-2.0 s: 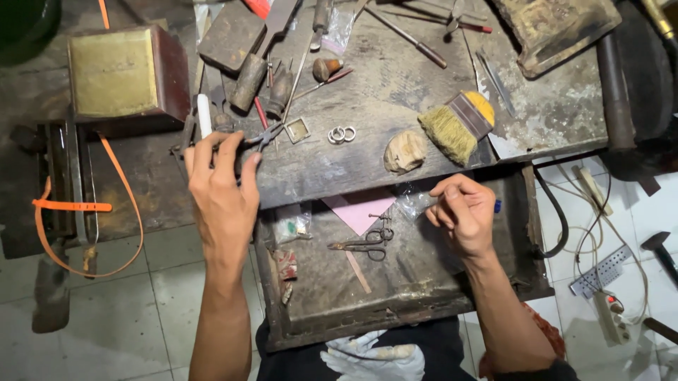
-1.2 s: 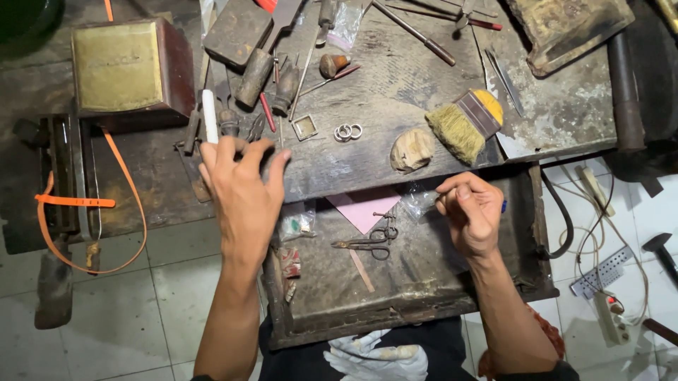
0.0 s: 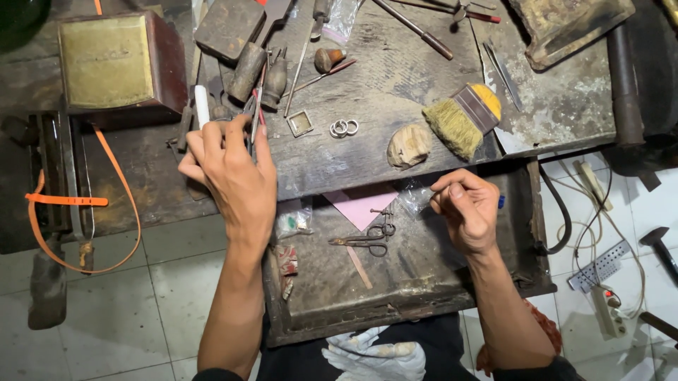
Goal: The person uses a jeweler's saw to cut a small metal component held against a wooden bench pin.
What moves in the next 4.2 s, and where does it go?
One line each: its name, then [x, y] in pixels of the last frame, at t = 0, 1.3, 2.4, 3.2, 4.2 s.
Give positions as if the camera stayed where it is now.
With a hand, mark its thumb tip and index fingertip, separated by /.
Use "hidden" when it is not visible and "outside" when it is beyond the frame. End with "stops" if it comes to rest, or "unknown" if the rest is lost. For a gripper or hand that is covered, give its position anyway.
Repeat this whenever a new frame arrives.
left hand: [261, 130]/[252, 125] [317, 197]/[324, 189] [372, 135]/[374, 127] [370, 146]/[368, 134] [349, 139]/[346, 127]
right hand: [453, 186]/[434, 188] [452, 185]/[435, 188] [421, 195]/[412, 194] stops

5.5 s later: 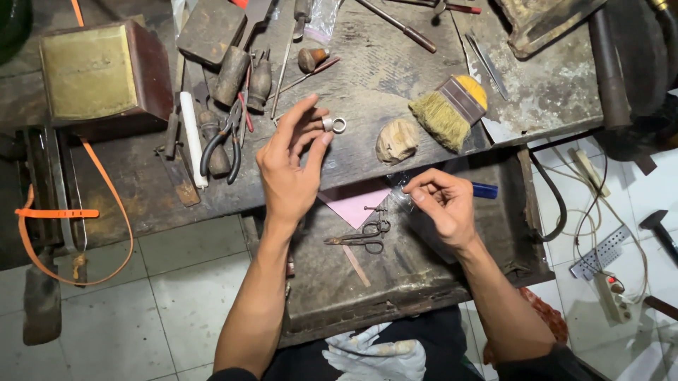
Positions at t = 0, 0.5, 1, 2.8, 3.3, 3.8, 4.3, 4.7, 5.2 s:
silver ring: [327, 124] [326, 124] [313, 117] [321, 127] [359, 131] [371, 129] stops
jeweler's saw: [439, 5] [439, 5] [439, 5] [512, 2] [456, 117] [412, 132] [398, 131] [393, 131] [385, 138]
left hand: [328, 132]/[314, 98] [324, 134]/[305, 97] [306, 126]/[306, 103] [305, 128]/[318, 114] [351, 136]/[353, 118] [359, 125]/[368, 116] [361, 132]/[367, 116] [362, 132]/[368, 114] [365, 134]/[366, 110]
right hand: [413, 188]/[407, 190] [412, 188]/[405, 189] [412, 188]/[405, 190] [512, 1]/[504, 4] [430, 194]/[438, 161] [410, 205]/[416, 179] [401, 199]/[404, 175] [397, 198]/[399, 173] [391, 199]/[393, 178]

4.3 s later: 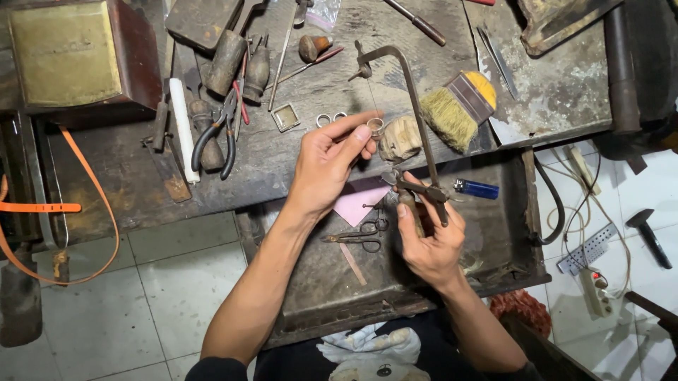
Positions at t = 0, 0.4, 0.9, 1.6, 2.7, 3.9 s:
silver ring: [375, 126] [375, 127] [374, 127] [377, 129] [380, 129] [392, 136]
jeweler's saw: [408, 133] [403, 133] [394, 140] [388, 144] [389, 147] [395, 166]
left hand: [366, 131]/[373, 114] [368, 131]/[374, 112] [371, 134]/[373, 108] [361, 129]/[371, 114] [376, 129]/[375, 112] [386, 137]/[377, 124]
right hand: [405, 203]/[410, 178] [401, 201]/[405, 176] [396, 203]/[399, 181] [395, 203]/[397, 179] [397, 207]/[400, 182] [403, 230]/[406, 199]

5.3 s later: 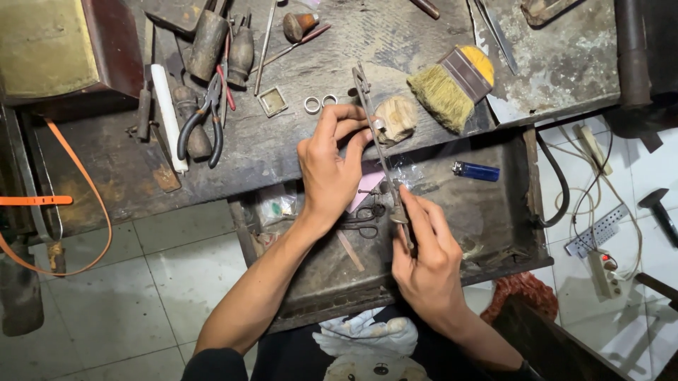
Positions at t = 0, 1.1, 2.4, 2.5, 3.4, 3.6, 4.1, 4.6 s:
jeweler's saw: [381, 155] [377, 160] [379, 119] [379, 120] [378, 124] [376, 126] [379, 152] [408, 149]
right hand: [407, 226]/[402, 190] [403, 231]/[401, 196] [394, 192]/[391, 161] [395, 192]/[390, 158] [398, 197]/[393, 164] [398, 203]/[396, 170] [403, 222]/[399, 189] [410, 213]/[416, 190]

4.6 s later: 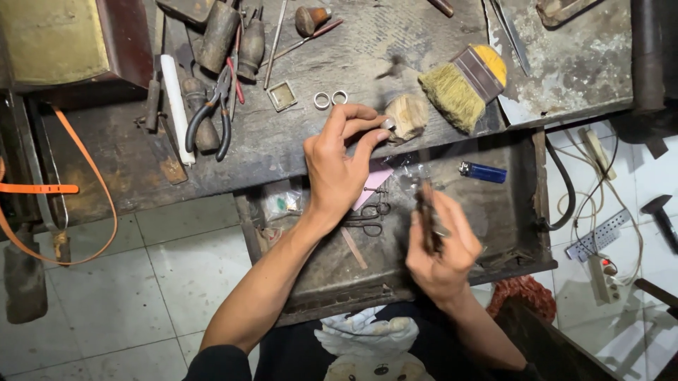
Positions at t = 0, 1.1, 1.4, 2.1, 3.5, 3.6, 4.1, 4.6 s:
silver ring: [388, 124] [378, 118] [378, 112] [380, 110] [385, 122] stops
jeweler's saw: [417, 148] [488, 126] [488, 125] [475, 109] [388, 114] [387, 114] [376, 120] [374, 127]
left hand: [389, 129]/[375, 119] [386, 127]/[376, 105] [376, 121]/[379, 97] [380, 118]/[381, 95] [385, 126]/[378, 127] [385, 126]/[377, 127] [381, 128]/[372, 137] [385, 128]/[373, 142]
right hand: [417, 213]/[424, 189] [441, 202]/[460, 174] [443, 202]/[458, 176] [431, 212]/[466, 176] [406, 190]/[401, 170] stops

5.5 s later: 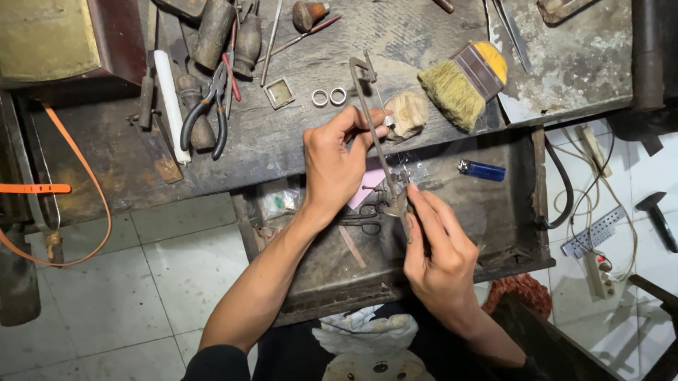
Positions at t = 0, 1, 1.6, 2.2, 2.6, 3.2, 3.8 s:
silver ring: [388, 121] [370, 116] [371, 117] [386, 117] stops
jeweler's saw: [379, 143] [523, 16] [479, 12] [444, 95] [390, 123] [387, 116] [379, 121]
left hand: [374, 128]/[377, 132] [380, 124]/[372, 107] [375, 124]/[373, 100] [379, 117]/[390, 108] [382, 121]/[385, 121] [375, 120]/[377, 131] [373, 121]/[380, 131]
right hand: [414, 218]/[410, 192] [425, 131]/[468, 83] [397, 119]/[432, 70] [437, 177]/[436, 154] [416, 196]/[415, 170] [409, 189]/[404, 161] [406, 190]/[401, 162]

